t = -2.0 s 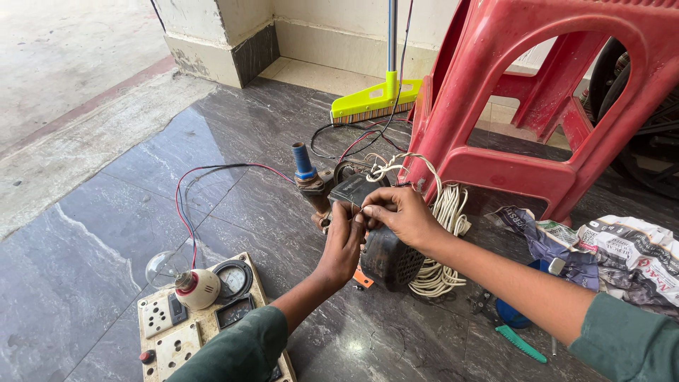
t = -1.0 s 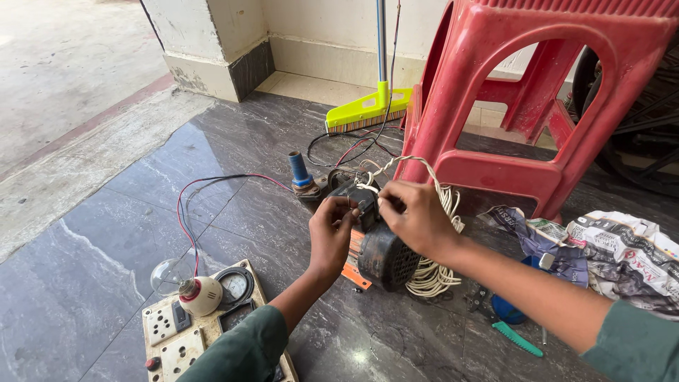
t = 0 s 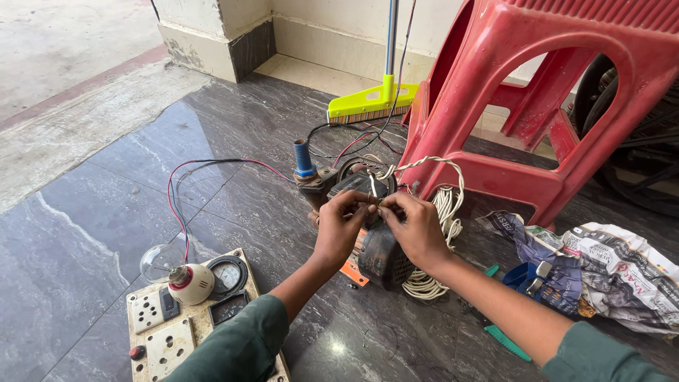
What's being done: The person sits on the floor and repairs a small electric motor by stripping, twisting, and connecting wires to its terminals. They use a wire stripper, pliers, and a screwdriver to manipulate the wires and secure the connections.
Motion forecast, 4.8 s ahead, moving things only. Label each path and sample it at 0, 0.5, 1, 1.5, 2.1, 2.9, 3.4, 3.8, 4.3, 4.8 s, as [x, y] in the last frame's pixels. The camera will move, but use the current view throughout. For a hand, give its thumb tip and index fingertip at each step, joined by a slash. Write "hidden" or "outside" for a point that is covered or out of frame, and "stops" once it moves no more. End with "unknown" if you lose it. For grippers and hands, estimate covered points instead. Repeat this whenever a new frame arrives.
left hand: [374, 208]/[373, 203] [370, 204]/[371, 203] [369, 200]/[375, 196] [366, 195]/[377, 195] [370, 196]/[377, 201] [370, 197]/[375, 199] [365, 195]/[372, 196] [362, 191]/[368, 194] [368, 196]/[374, 195] [371, 198]/[374, 197]
right hand: [380, 211]/[386, 205] [379, 209]/[379, 197] [389, 205]/[377, 190] [386, 203]/[376, 189] [379, 211]/[379, 195] [379, 207]/[380, 195] [381, 202]/[377, 192] [382, 201]/[374, 187] [387, 201]/[377, 190] [380, 199]/[378, 201]

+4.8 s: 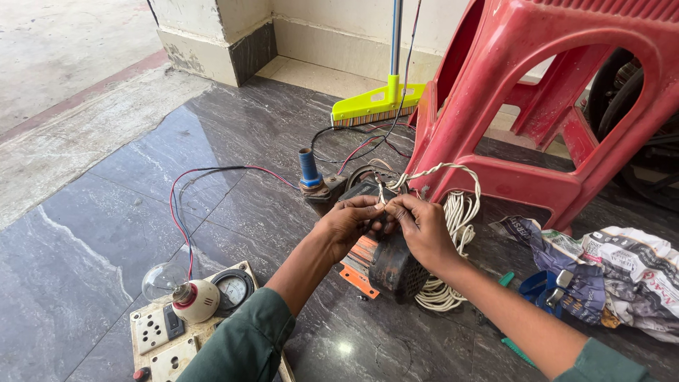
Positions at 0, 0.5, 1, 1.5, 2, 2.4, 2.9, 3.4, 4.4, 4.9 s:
pink-handled pliers: hidden hidden hidden outside outside outside outside outside [443, 283] [476, 303]
white twisted electrical wire: [414, 176] [412, 175] [399, 171] [390, 166] [406, 162] stops
left hand: [380, 205]/[383, 204] [381, 207]/[384, 205] [369, 204]/[374, 208] [360, 202]/[352, 184] [353, 199]/[346, 172] [644, 348]/[661, 323] outside [396, 334]/[408, 362] [453, 247]/[431, 249] [453, 272]/[461, 271]
right hand: [389, 208]/[387, 209] [394, 226]/[390, 231] [482, 290]/[473, 259] [545, 287]/[546, 257] [672, 366]/[678, 338] outside outside outside [412, 339]/[419, 262] [467, 322]/[454, 274]

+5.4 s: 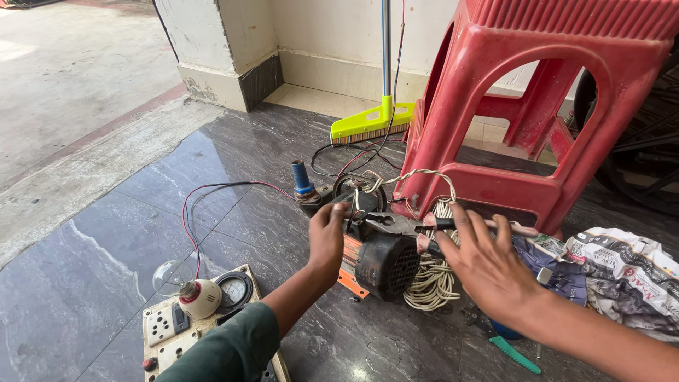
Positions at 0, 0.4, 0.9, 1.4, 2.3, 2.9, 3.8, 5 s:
pink-handled pliers: [433, 232] [425, 232] [424, 232] [420, 263] [435, 251] [439, 298] [441, 366] [443, 362]
left hand: [339, 206]/[346, 207] [358, 210]/[361, 207] [358, 214]/[364, 206] [365, 221]/[370, 214] [369, 226]/[371, 209] [374, 241]/[378, 226] [371, 234]/[372, 226] [356, 233]/[352, 216]
right hand: [483, 257]/[441, 224] [471, 255]/[435, 222] [461, 270]/[434, 230] [448, 291]/[416, 273] [472, 282]/[448, 240] [449, 333]/[424, 311] outside/[456, 358] [370, 235]/[359, 211]

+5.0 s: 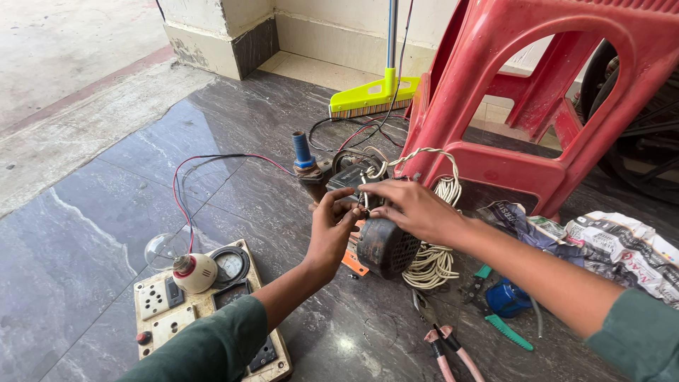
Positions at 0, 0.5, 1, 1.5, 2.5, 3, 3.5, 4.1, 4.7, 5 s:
left hand: [358, 210]/[354, 192] [362, 204]/[365, 195] [361, 201]/[362, 199] [359, 195]/[358, 194] [369, 202]/[364, 202] [359, 205]/[359, 204] [356, 200]/[359, 198] [356, 202]/[352, 200] [364, 202]/[363, 204] [352, 199]/[352, 199]
right hand: [373, 213]/[362, 188] [375, 215]/[374, 206] [382, 201]/[364, 189] [382, 198]/[365, 190] [378, 206]/[371, 196] [381, 200]/[370, 196] [381, 196]/[376, 193] [382, 198]/[377, 191] [375, 194]/[375, 190] [370, 191]/[369, 188]

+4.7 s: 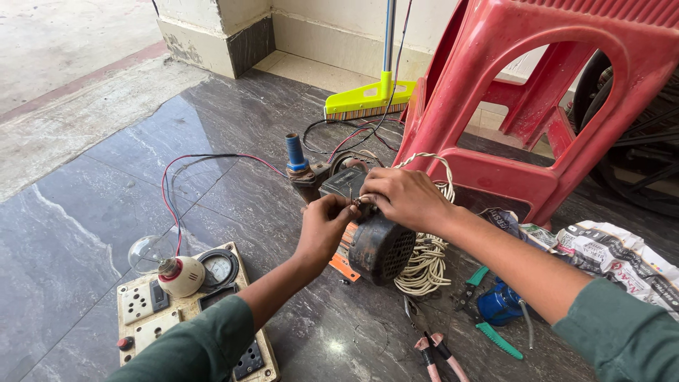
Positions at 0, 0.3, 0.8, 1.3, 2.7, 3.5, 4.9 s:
left hand: [356, 207]/[356, 208] [345, 203]/[345, 204] [353, 194]/[354, 191] [358, 194]/[359, 186] [364, 205]/[362, 190] [356, 198]/[355, 200] [366, 205]/[363, 202]
right hand: [368, 199]/[369, 195] [363, 195]/[363, 193] [360, 190]/[355, 186] [359, 196]/[361, 190] [376, 193]/[370, 201] [369, 207]/[371, 191] [370, 202]/[370, 188]

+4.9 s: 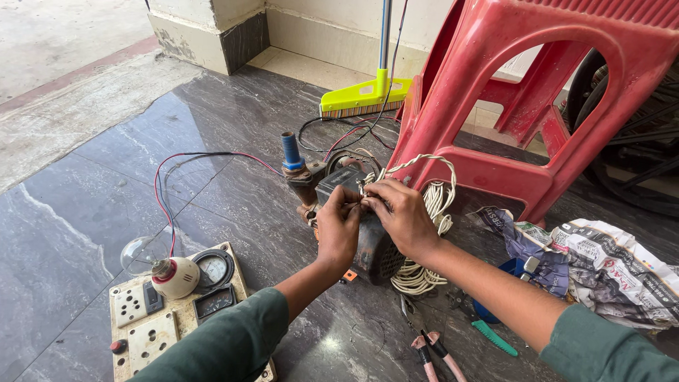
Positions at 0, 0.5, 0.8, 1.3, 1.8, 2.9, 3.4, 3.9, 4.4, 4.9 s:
short thin wire piece: hidden hidden hidden hidden hidden [370, 222] [372, 218] [373, 224] [377, 220] [373, 237]
left hand: [363, 204]/[359, 202] [358, 206]/[355, 202] [357, 207]/[352, 204] [353, 205]/[347, 203] [359, 206]/[355, 206] [360, 223]/[360, 221] [362, 219]/[355, 221] [357, 225]/[365, 225] [370, 223]/[368, 221] [369, 237]/[366, 233]
right hand: [367, 201]/[366, 188] [365, 201]/[366, 192] [371, 200]/[369, 192] [360, 207]/[367, 195] [373, 201]/[365, 188] [378, 228]/[381, 218] [380, 218]/[378, 219] [380, 223]/[375, 223] [386, 219]/[381, 219] [459, 325]/[460, 318]

